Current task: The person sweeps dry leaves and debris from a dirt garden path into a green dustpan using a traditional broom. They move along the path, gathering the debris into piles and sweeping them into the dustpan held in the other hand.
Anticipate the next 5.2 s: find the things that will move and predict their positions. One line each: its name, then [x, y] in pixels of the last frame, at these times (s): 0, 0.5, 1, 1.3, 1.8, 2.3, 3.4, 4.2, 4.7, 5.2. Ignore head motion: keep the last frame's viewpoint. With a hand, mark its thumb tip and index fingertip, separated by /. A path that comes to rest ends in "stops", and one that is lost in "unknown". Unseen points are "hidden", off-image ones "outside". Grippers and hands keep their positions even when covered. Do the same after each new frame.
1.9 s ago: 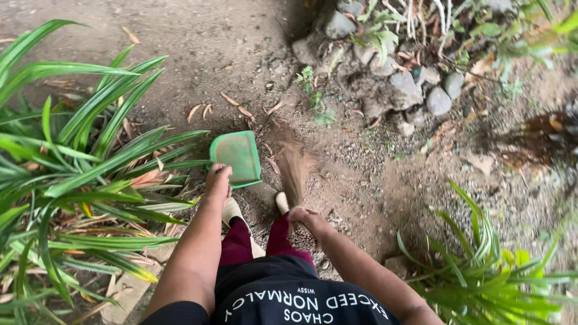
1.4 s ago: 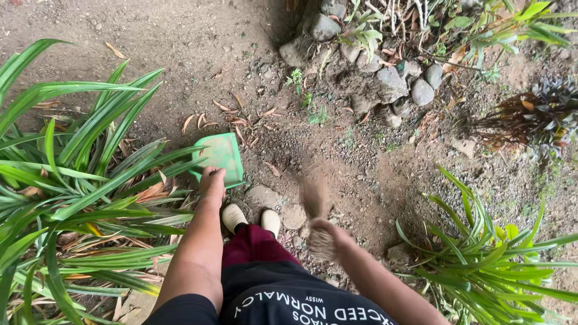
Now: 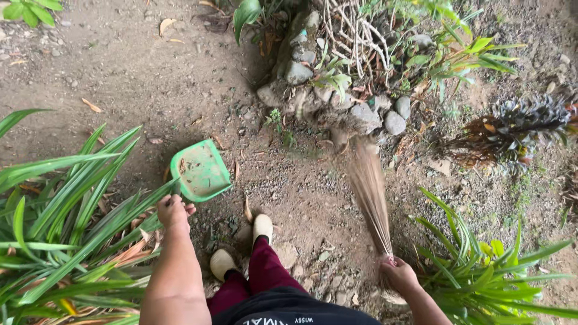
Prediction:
green dustpan: [201, 171] [215, 162] [218, 159] [217, 162] [216, 160] [217, 159] [212, 160] [157, 174] [155, 176] [153, 175]
brown stick broom: [373, 208] [322, 184] [320, 178] [295, 172] [294, 181] [300, 170] [282, 182] [220, 212] [219, 197] [237, 236]
pile of dry leaves: [207, 164] [207, 164] [207, 164] [207, 164] [207, 164] [207, 164] [207, 164] [207, 164] [193, 144] [183, 146]
left hand: [176, 195]/[173, 195] [196, 179]/[189, 181] [204, 178]/[190, 181] [204, 180]/[193, 184] [209, 180]/[198, 183] [213, 180]/[201, 180] [203, 173]/[193, 173] [160, 190]/[146, 189] [160, 185]/[145, 183] [157, 181]/[142, 178]
right hand: [378, 258]/[384, 255] [340, 224]/[342, 216] [332, 217]/[335, 213] [335, 215]/[338, 201] [332, 220]/[331, 205] [325, 206]/[328, 198] [294, 227]/[302, 214] [248, 257]/[250, 255] [226, 242]/[233, 239] [236, 241]/[228, 248]

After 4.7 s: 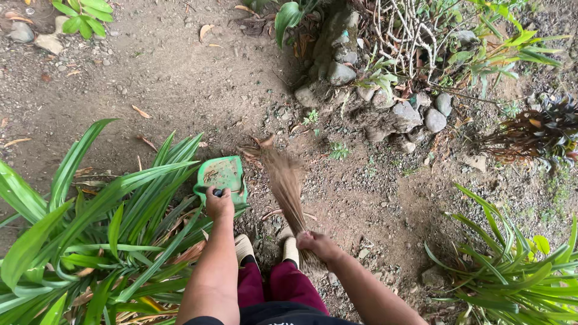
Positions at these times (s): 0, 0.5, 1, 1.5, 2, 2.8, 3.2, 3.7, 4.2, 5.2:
green dustpan: [222, 180] [220, 178] [222, 178] [216, 172] [223, 165] [238, 154] [243, 149] [244, 127] [225, 108] [203, 72]
brown stick broom: [290, 199] [318, 236] [269, 195] [307, 228] [305, 190] [329, 143] [299, 146] [318, 137] [297, 110] [273, 65]
pile of dry leaves: [255, 148] [246, 150] [205, 164] [207, 166] [216, 167] [229, 159] [230, 156] [233, 136] [215, 118] [202, 91]
left hand: [228, 188]/[213, 187] [225, 185]/[210, 182] [208, 180]/[199, 182] [206, 175]/[198, 180] [205, 179]/[197, 179] [216, 169]/[215, 175] [218, 158]/[216, 164] [220, 136]/[219, 142] [206, 108]/[191, 114] [172, 70]/[164, 78]
right hand: [303, 242]/[304, 238] [318, 240]/[310, 248] [303, 234]/[296, 232] [300, 244]/[299, 251] [339, 235]/[334, 233] [365, 174]/[358, 163] [336, 179]/[329, 167] [348, 168]/[345, 159] [321, 139]/[319, 141] [301, 105]/[304, 98]

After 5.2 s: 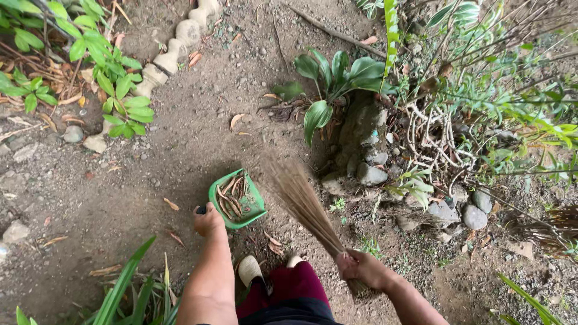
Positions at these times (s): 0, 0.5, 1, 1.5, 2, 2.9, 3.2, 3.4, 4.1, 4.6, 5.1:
green dustpan: [237, 199] [251, 160] [267, 138] [261, 123] [237, 105] [228, 105] [226, 103] [225, 103] [210, 81] [220, 59] [251, 25]
brown stick broom: [311, 217] [357, 134] [357, 141] [321, 141] [306, 114] [275, 126] [292, 100] [264, 103] [269, 81] [308, 55] [293, 15]
pile of dry leaves: [232, 196] [247, 156] [264, 135] [257, 119] [236, 104] [227, 104] [226, 102] [224, 102] [209, 80] [219, 59] [249, 24]
left hand: [208, 202]/[199, 207] [230, 159]/[219, 165] [246, 136]/[235, 139] [241, 125]/[230, 128] [220, 112]/[209, 113] [209, 110]/[197, 113] [204, 107]/[194, 111] [194, 103]/[188, 110] [183, 79]/[180, 88] [194, 49]/[189, 57] [220, 15]/[215, 24]
right hand: [342, 274]/[343, 252] [374, 172]/[376, 168] [386, 177]/[386, 168] [336, 177]/[340, 170] [307, 142]/[312, 142] [308, 165]/[310, 160] [289, 135]/[297, 136] [273, 139]/[284, 134] [269, 108]/[275, 112] [300, 84]/[305, 95] [307, 54]/[313, 59]

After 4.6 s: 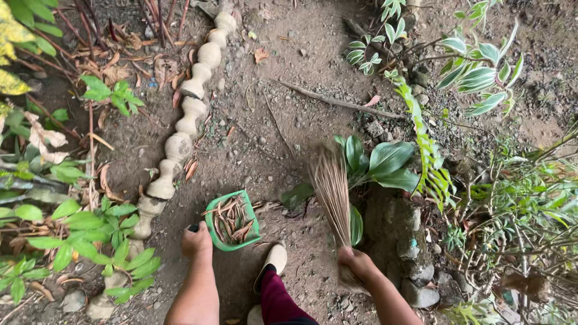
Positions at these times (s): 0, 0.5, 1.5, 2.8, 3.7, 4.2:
green dustpan: [232, 220] [259, 168] [287, 93] [315, 61] [310, 46] [303, 17]
brown stick broom: [336, 206] [313, 172] [329, 97] [417, 53] [374, 33] outside
pile of dry leaves: [231, 220] [257, 168] [286, 93] [315, 61] [310, 47] [303, 18]
left hand: [202, 222]/[197, 229] [223, 172]/[219, 180] [256, 82]/[250, 88] [288, 56]/[282, 65] [281, 46]/[277, 55] [268, 12]/[270, 23]
right hand: [339, 259]/[342, 256] [346, 239]/[346, 220] [332, 142]/[338, 135] [437, 79]/[431, 81] [386, 55]/[383, 61] [402, 3]/[391, 5]

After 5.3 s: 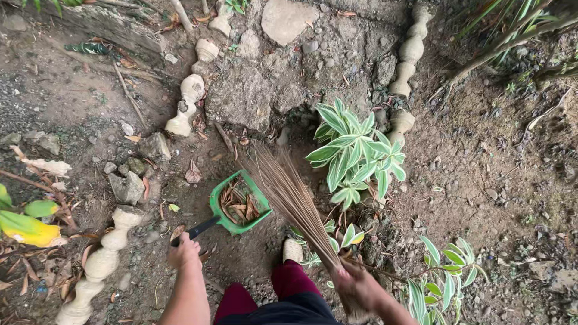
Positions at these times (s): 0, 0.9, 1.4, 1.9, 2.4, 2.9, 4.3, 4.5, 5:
green dustpan: [239, 201] [232, 184] [209, 194] [211, 182] [209, 128] [231, 72] [232, 33] stops
brown stick broom: [303, 217] [282, 173] [262, 174] [258, 121] [300, 98] [312, 83] [306, 38] [301, 18] [311, 13]
pile of dry leaves: [238, 201] [230, 185] [209, 195] [210, 184] [208, 129] [230, 72] [230, 34] stops
left hand: [185, 232]/[188, 238] [193, 210]/[197, 220] [181, 221]/[187, 229] [177, 210]/[182, 218] [157, 162]/[161, 166] [191, 93]/[191, 96] [203, 30]/[199, 40] [206, 28]/[205, 39] [203, 23]/[204, 32]
right hand: [339, 278]/[337, 262] [297, 204]/[299, 206] [287, 196]/[286, 197] [280, 158]/[284, 154] [334, 148]/[339, 138] [337, 123]/[346, 114] [340, 65]/[341, 58] [322, 51]/[327, 43] [351, 33]/[350, 28]

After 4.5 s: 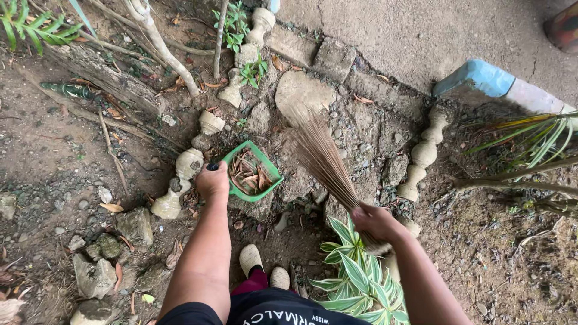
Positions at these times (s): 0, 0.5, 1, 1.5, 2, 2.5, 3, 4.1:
green dustpan: [251, 171] [251, 164] [282, 144] [300, 136] [306, 135] [306, 131] [303, 133] [289, 136]
brown stick broom: [332, 173] [348, 182] [412, 131] [422, 135] [405, 122] [404, 125] [410, 90] [366, 88]
pile of dry leaves: [249, 172] [249, 166] [281, 145] [299, 137] [305, 136] [305, 133] [301, 134] [287, 138]
left hand: [222, 163]/[219, 172] [220, 155]/[219, 162] [255, 139]/[251, 145] [280, 122]/[277, 130] [292, 120]/[285, 129] [289, 116]/[285, 127] [283, 117]/[277, 127] [264, 114]/[258, 123]
right hand: [355, 228]/[357, 206] [394, 238]/[389, 212] [413, 171]/[413, 169] [469, 177]/[463, 159] [421, 151]/[419, 154] [450, 153]/[452, 150] [435, 104]/[440, 106] [408, 84]/[406, 83]

